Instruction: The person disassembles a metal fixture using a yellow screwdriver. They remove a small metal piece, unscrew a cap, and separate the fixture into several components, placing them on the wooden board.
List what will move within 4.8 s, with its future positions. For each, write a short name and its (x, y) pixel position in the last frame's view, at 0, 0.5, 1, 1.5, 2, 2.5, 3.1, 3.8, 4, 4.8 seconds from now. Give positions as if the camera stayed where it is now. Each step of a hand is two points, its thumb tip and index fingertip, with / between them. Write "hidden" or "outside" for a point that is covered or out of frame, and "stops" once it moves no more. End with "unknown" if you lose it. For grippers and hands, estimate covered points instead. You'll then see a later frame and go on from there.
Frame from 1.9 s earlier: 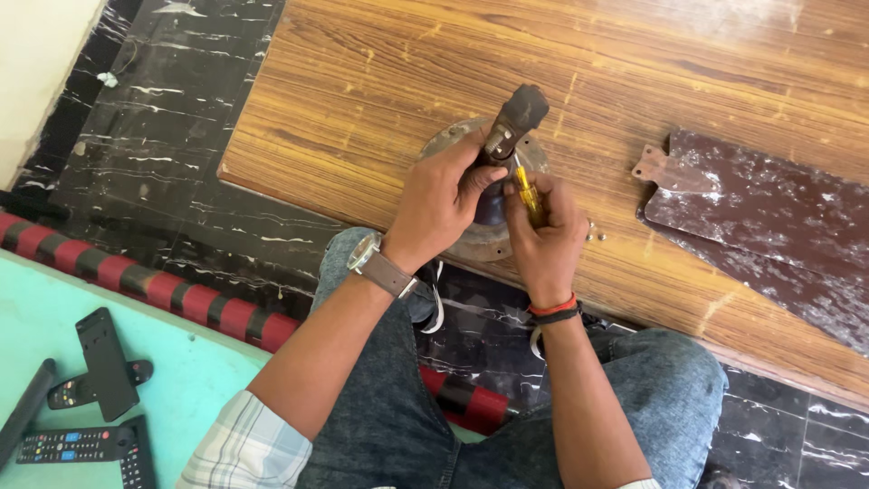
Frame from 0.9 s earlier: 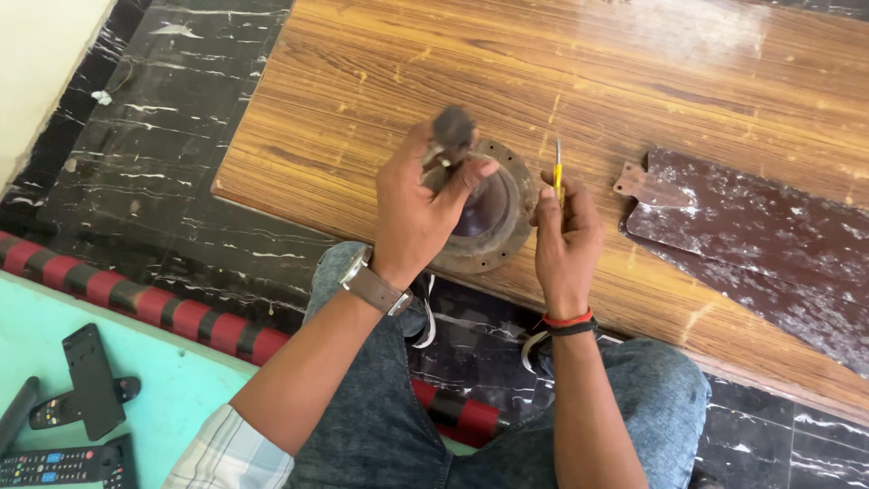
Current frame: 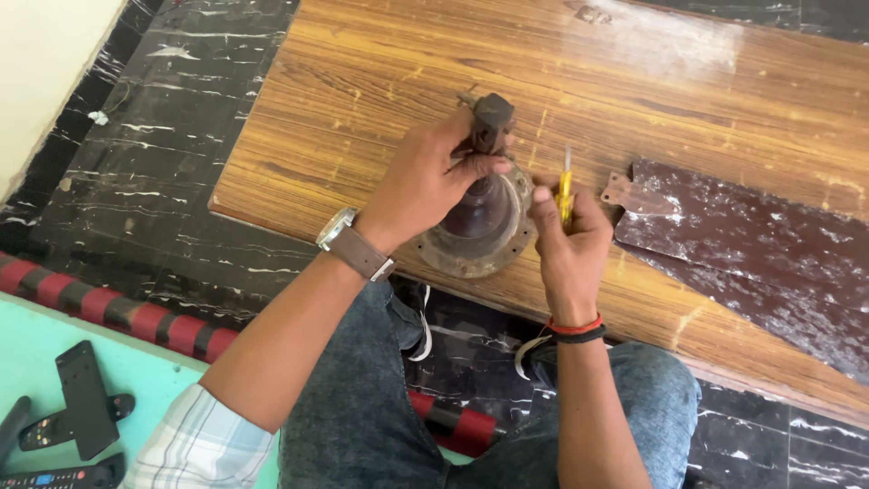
brown metal fan rod fixture with round base: (479, 187) (495, 188) (507, 183) (514, 182) (517, 183) stops
yellow screwdriver: (565, 193) (563, 151) (614, 141) (628, 144) (630, 150) (637, 148) (635, 145) (627, 151) (632, 149) (641, 148)
left hand: (511, 166)/(502, 131) (513, 158)/(510, 102) (552, 152)/(556, 91) (563, 152)/(567, 92) (561, 170)/(561, 104) (562, 164)/(574, 100) (572, 163)/(574, 101) stops
right hand: (544, 191)/(540, 185) (530, 155)/(540, 147) (573, 148)/(583, 129) (583, 149)/(594, 136) (588, 161)/(599, 150) (603, 154)/(602, 155) (605, 154)/(606, 146) (601, 161)/(611, 135) (605, 160)/(607, 145) (607, 155)/(605, 153)

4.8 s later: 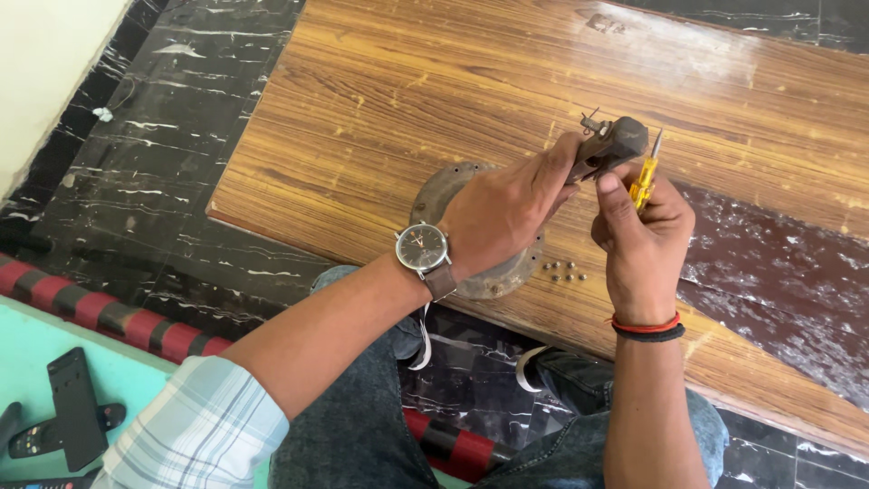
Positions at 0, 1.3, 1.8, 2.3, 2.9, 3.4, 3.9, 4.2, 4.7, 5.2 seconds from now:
brown metal fan rod fixture with round base: (519, 204) (516, 203) (516, 202) (514, 192) stops
yellow screwdriver: (645, 175) (643, 179) (644, 177) (626, 164) (621, 150) (630, 141) (636, 143) (633, 139) stops
left hand: (573, 192)/(572, 123) (570, 190)/(569, 127) (568, 189)/(567, 125) (560, 156)/(547, 102) (554, 151)/(535, 92) (562, 149)/(554, 96) stops
right hand: (608, 181)/(607, 179) (604, 186)/(607, 173) (604, 185)/(608, 175) (593, 168)/(589, 159) (585, 152)/(582, 136) (588, 149)/(594, 129) (591, 150)/(590, 132) (599, 141)/(589, 140) stops

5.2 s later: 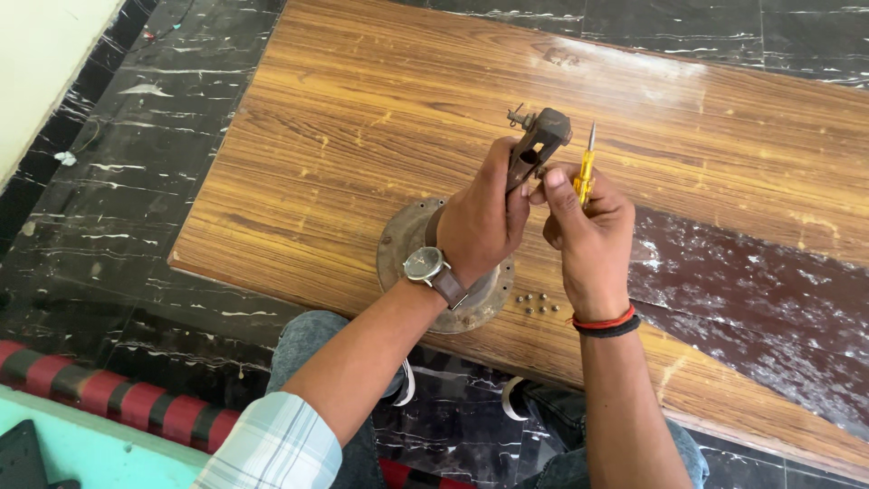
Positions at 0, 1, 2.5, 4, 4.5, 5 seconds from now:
right hand: (556, 174)/(544, 175) (560, 174)/(543, 182) (555, 193)/(561, 172) (553, 193)/(562, 168) (555, 188)/(561, 172) (555, 195)/(562, 175)

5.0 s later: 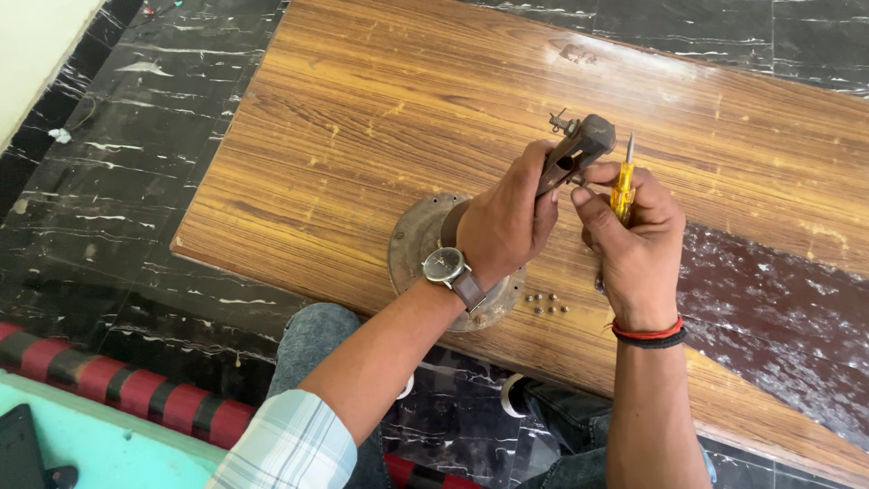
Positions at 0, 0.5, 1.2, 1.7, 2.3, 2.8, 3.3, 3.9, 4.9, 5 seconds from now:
yellow screwdriver: (623, 183) (632, 182) (627, 180) (623, 182) (638, 175) (552, 253) (642, 196) (636, 192) (573, 250) (570, 255)
right hand: (583, 197)/(591, 177) (581, 197)/(597, 174) (586, 188)/(594, 172) (589, 193)/(594, 175) (607, 188)/(608, 175) (549, 257)/(551, 246) (610, 195)/(601, 203) (580, 197)/(588, 180) (565, 263)/(577, 256) (563, 269)/(574, 254)

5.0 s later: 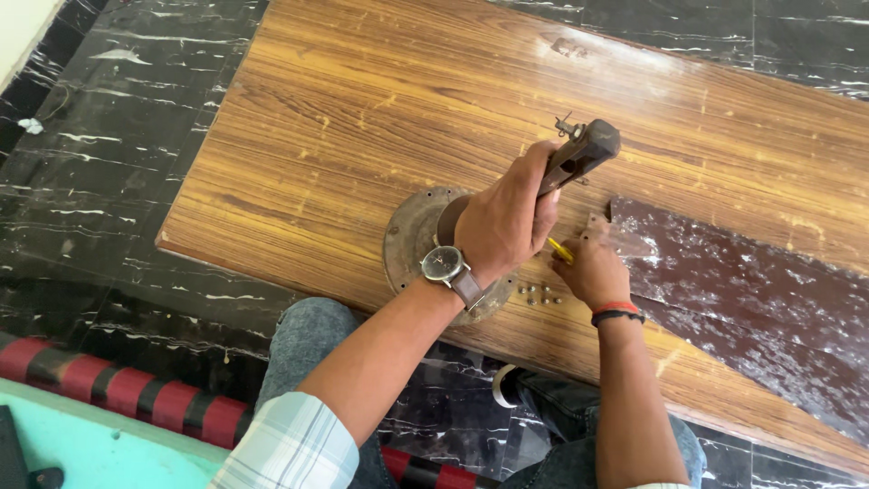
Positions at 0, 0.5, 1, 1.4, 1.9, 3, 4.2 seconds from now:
brown metal fan rod fixture with round base: (496, 217) (489, 226) (482, 246) (481, 264) (472, 264) (441, 274) (474, 210)
yellow screwdriver: (558, 249) (650, 187) (613, 205) (606, 206) (518, 221) (509, 302) (503, 290)
left hand: (554, 190)/(547, 141) (546, 199)/(541, 148) (529, 220)/(536, 176) (514, 230)/(515, 198) (493, 221)/(485, 200) (479, 227)/(461, 212) (470, 178)/(455, 123)
right hand: (551, 262)/(561, 247) (614, 198)/(606, 185) (568, 211)/(572, 216) (556, 213)/(560, 205) (479, 228)/(481, 218) (490, 301)/(498, 328) (481, 284)/(478, 299)

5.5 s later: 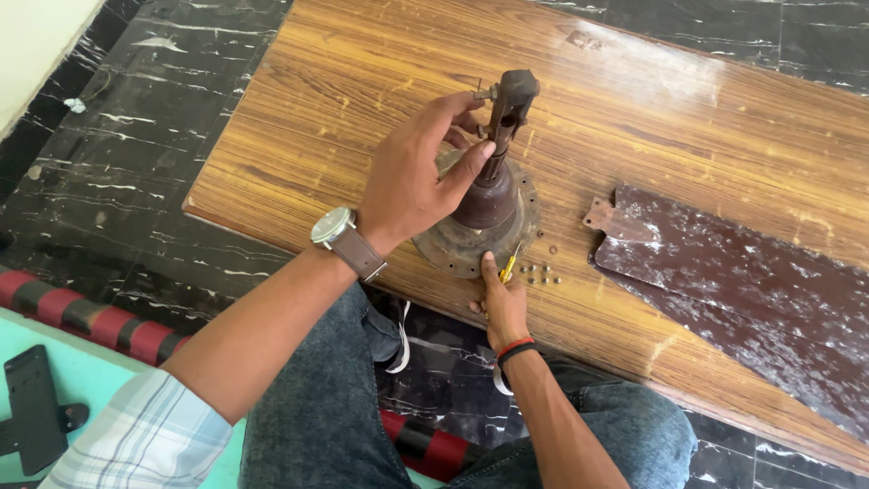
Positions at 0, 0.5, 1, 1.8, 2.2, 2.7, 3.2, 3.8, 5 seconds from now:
brown metal fan rod fixture with round base: (489, 179) (482, 183) (488, 183) (494, 181) (495, 180) (493, 180) (493, 176) (473, 172) (467, 186)
yellow screwdriver: (509, 265) (510, 265) (511, 266) (512, 265) (513, 266) (513, 265) (514, 264) (526, 262) (603, 249)
thin metal bolt: (492, 133) (476, 135) (487, 136) (492, 131) (492, 129) (479, 132) (428, 169) (465, 276) (577, 255)
left hand: (491, 146)/(477, 109) (481, 156)/(466, 118) (481, 147)/(474, 123) (486, 142)/(483, 123) (487, 141)/(487, 121) (467, 138)/(473, 138) (411, 176)/(425, 172) (451, 285)/(457, 278) (484, 144)/(473, 89)
right hand: (488, 255)/(482, 271) (487, 255)/(483, 270) (491, 256)/(486, 272) (492, 255)/(487, 273) (493, 254)/(487, 273) (492, 255)/(489, 273) (494, 252)/(488, 274) (510, 250)/(501, 262) (585, 259)/(594, 256)

